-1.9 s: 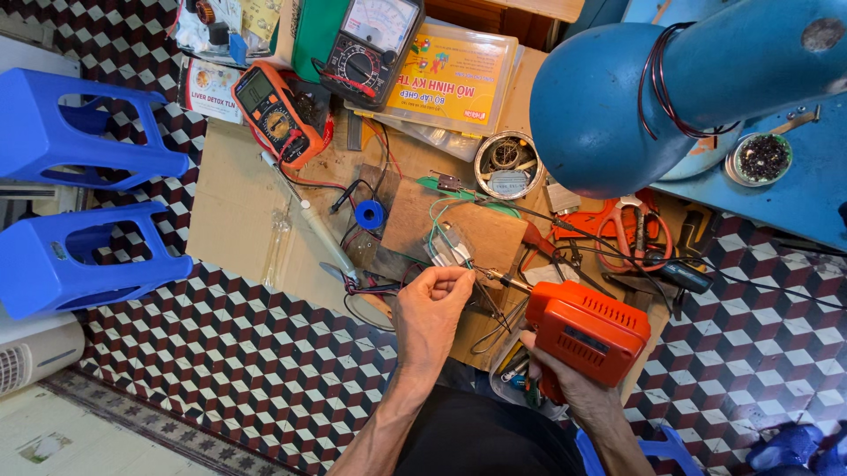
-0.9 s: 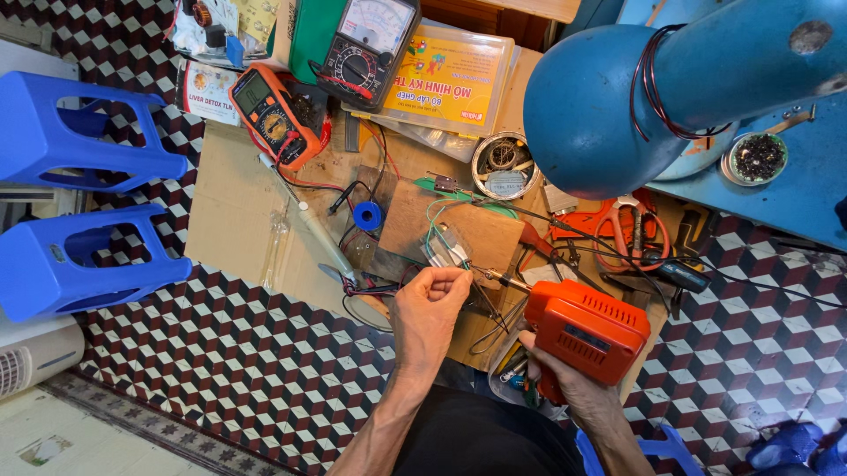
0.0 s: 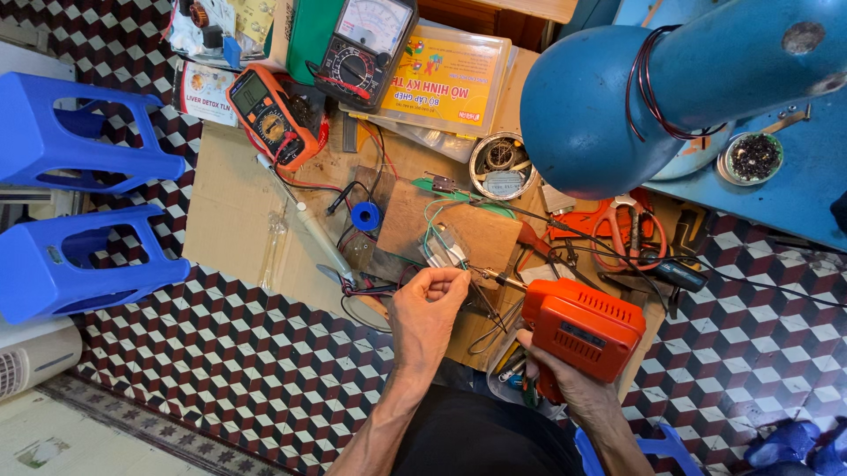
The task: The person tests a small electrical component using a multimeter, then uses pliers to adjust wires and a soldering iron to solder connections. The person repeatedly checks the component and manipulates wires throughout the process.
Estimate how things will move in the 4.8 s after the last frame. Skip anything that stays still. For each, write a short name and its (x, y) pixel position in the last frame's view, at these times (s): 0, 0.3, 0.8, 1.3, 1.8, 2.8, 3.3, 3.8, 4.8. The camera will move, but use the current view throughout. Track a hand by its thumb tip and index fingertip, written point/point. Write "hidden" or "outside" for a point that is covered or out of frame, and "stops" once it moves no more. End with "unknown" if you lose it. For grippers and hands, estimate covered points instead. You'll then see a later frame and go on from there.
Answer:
red soldering gun: (582, 329) (585, 330) (654, 347) (771, 388) (834, 288) (837, 197) (842, 181) outside outside
small transformer with copper prongs and wires: (446, 249) (446, 249) (446, 249) (446, 249) (446, 249) (446, 249) (446, 249) (475, 261) (463, 276)
left hand: (465, 277)/(463, 276) (464, 277)/(462, 277) (463, 273)/(464, 272) (457, 286)/(457, 283) (472, 259)/(469, 257) (447, 273)/(450, 275) (436, 285)/(433, 263) (450, 276)/(496, 246) (477, 266)/(478, 251)
right hand: (526, 341)/(532, 319) (529, 342)/(534, 322) (582, 341)/(580, 321) (689, 344)/(717, 335) (807, 314)/outside outside outside (580, 308)/(576, 301) (493, 279)/(491, 280)

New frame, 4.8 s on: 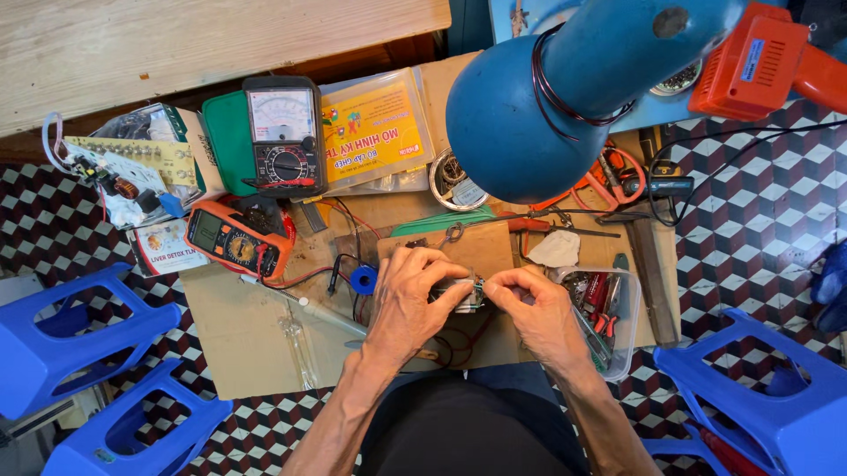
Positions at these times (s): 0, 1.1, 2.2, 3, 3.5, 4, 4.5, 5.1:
left hand: (467, 289)/(461, 276) (468, 289)/(460, 275) (465, 290)/(461, 278) (465, 312)/(462, 267) (457, 312)/(462, 265) stops
right hand: (489, 289)/(488, 289) (479, 302)/(484, 291) (474, 305)/(479, 295) (496, 283)/(494, 274) (492, 281)/(488, 274) (486, 276)/(483, 273) (485, 289)/(484, 281) (485, 292)/(487, 285)

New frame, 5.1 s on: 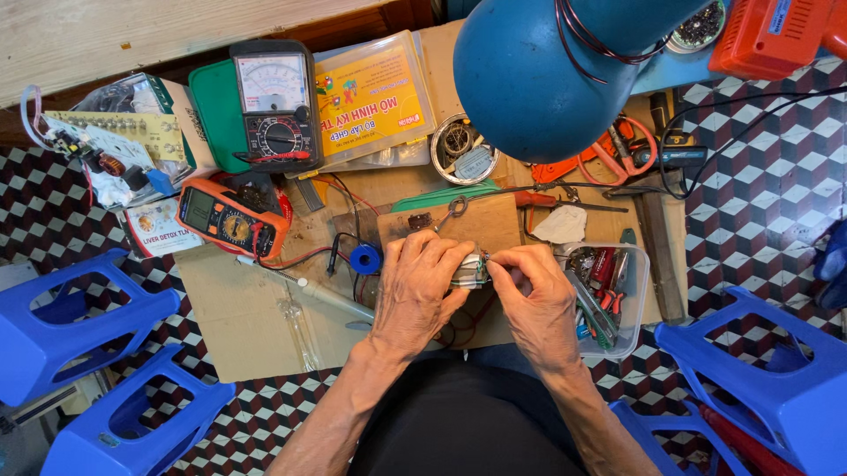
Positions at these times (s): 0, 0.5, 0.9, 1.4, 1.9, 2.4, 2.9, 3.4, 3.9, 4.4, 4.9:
small transformer with copper prongs and wires: (468, 270) (471, 270) (470, 270) (470, 270) (470, 269) (473, 263) (492, 238) (500, 228) (492, 230) stops
left hand: (463, 294)/(471, 243) (464, 295)/(470, 246) (464, 295)/(470, 246) (462, 295)/(470, 244) (462, 294)/(468, 244) (471, 287)/(471, 237) (485, 265)/(475, 216) (460, 260)/(452, 231) (462, 256)/(459, 238) (466, 263)/(466, 248) (466, 264)/(464, 253)
right hand: (491, 269)/(494, 261) (492, 265)/(496, 262) (498, 266)/(498, 258) (495, 262)/(498, 259) (498, 264)/(498, 260) (556, 291)/(543, 303) (472, 260)/(499, 224) (473, 249)/(517, 206) (465, 255)/(516, 216) (467, 258)/(517, 224) (471, 263)/(518, 227)

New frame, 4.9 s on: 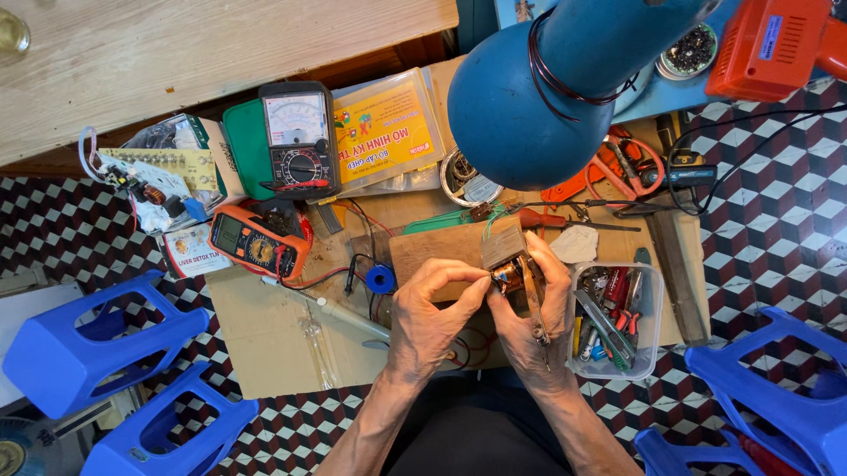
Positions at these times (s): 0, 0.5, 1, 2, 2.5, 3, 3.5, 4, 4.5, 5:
small transformer with copper prongs and wires: (507, 255) (505, 264) (505, 265) (497, 268) (488, 264) (511, 260) (536, 284) (398, 296) (423, 279) (411, 274)
long grey metal hand tool: (602, 324) (602, 324) (602, 324) (602, 324) (602, 324) (602, 324) (602, 324) (602, 324) (604, 305) (640, 290)
left hand: (482, 284)/(480, 274) (479, 285)/(476, 279) (483, 285)/(476, 279) (472, 261)/(489, 264) (464, 259)/(483, 255) (494, 263)/(511, 255) (522, 296)/(535, 266) (383, 316)/(398, 283) (416, 292)/(418, 276) (405, 284)/(407, 269)
right hand: (487, 283)/(531, 249) (485, 285)/(529, 251) (485, 288)/(528, 250) (479, 294)/(522, 257) (473, 291)/(510, 255) (507, 297)/(538, 246) (521, 325)/(574, 272) (588, 349)/(604, 317) (605, 334)/(625, 321) (600, 320)/(624, 311)

